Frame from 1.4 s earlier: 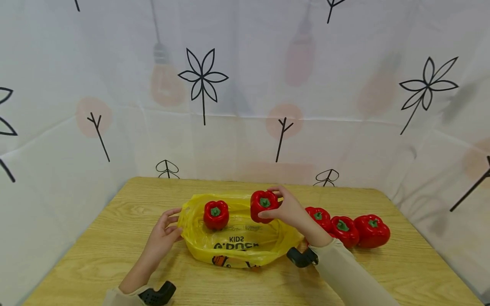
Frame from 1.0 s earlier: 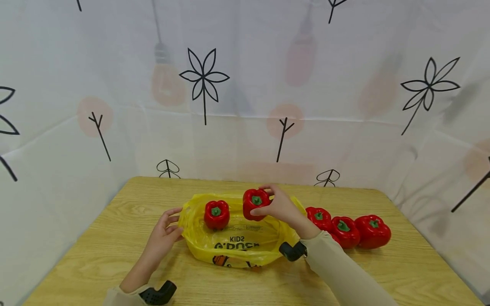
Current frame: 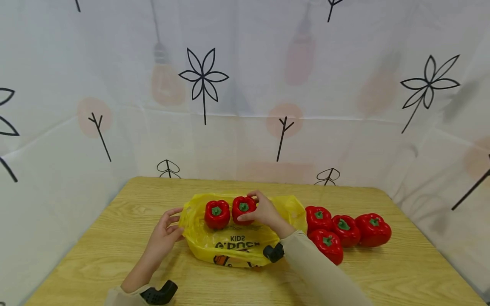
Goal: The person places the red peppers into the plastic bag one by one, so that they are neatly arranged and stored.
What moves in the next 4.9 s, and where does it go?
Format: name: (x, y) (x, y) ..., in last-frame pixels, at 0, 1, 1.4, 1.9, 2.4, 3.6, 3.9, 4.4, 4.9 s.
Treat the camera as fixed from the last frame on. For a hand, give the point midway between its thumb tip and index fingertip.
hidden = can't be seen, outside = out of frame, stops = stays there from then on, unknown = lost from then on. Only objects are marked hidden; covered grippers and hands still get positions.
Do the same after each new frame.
right hand: (249, 207) (250, 209) (252, 206) (255, 207) (259, 208) (289, 213) (297, 216) (310, 219) (321, 222)

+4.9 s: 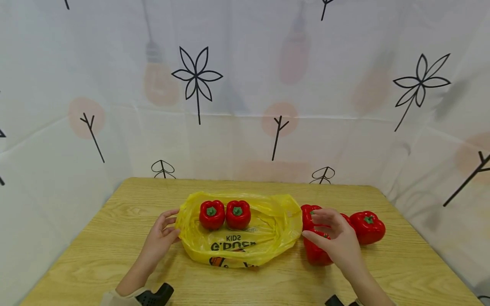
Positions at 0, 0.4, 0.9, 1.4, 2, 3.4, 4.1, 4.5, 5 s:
red bell pepper: (319, 247) (319, 247) (319, 247) (319, 247) (319, 247) (322, 245) (321, 242) (318, 239) (310, 236)
right hand: (316, 221) (324, 226) (329, 229) (333, 230) (335, 239) (335, 240) (335, 238) (331, 236) (324, 232)

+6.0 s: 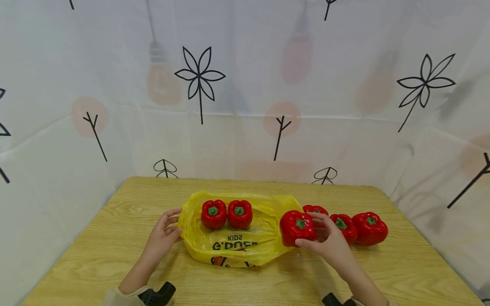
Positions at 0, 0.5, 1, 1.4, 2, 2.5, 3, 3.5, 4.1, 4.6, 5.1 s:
red bell pepper: (297, 229) (289, 225) (283, 219) (277, 215) (271, 210) (267, 208) (264, 211) stops
right hand: (309, 225) (301, 221) (295, 216) (290, 212) (282, 206) (277, 204) (275, 207) (276, 208) (278, 205) (277, 206) (280, 210)

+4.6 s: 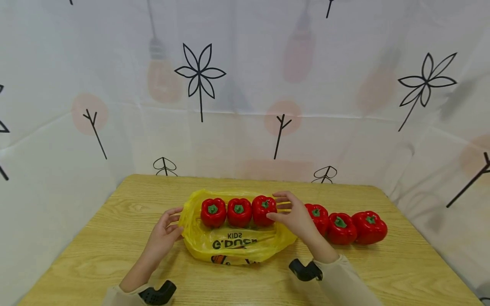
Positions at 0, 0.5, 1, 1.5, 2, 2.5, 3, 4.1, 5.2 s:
right hand: (277, 205) (280, 209) (288, 213) (295, 215) (305, 215) (318, 216) (327, 215) (349, 217) (369, 221)

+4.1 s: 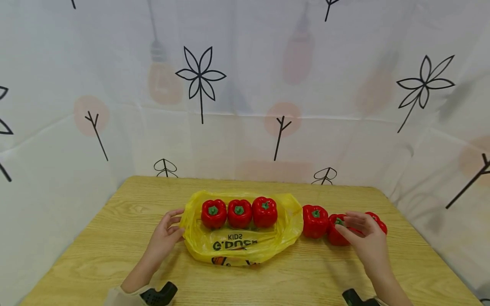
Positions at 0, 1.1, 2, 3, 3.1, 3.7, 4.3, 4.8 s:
right hand: (349, 218) (369, 222) (381, 226) (386, 225) (385, 225) (383, 225) (387, 221) (392, 220)

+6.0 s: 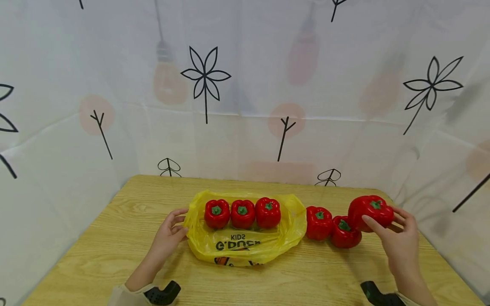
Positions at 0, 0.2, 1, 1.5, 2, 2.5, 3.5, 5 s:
red bell pepper: (370, 213) (366, 213) (352, 210) (342, 208) (328, 207) (315, 206) (281, 212) (221, 235)
right hand: (388, 210) (384, 210) (368, 206) (358, 203) (344, 203) (331, 203) (294, 211) (232, 234)

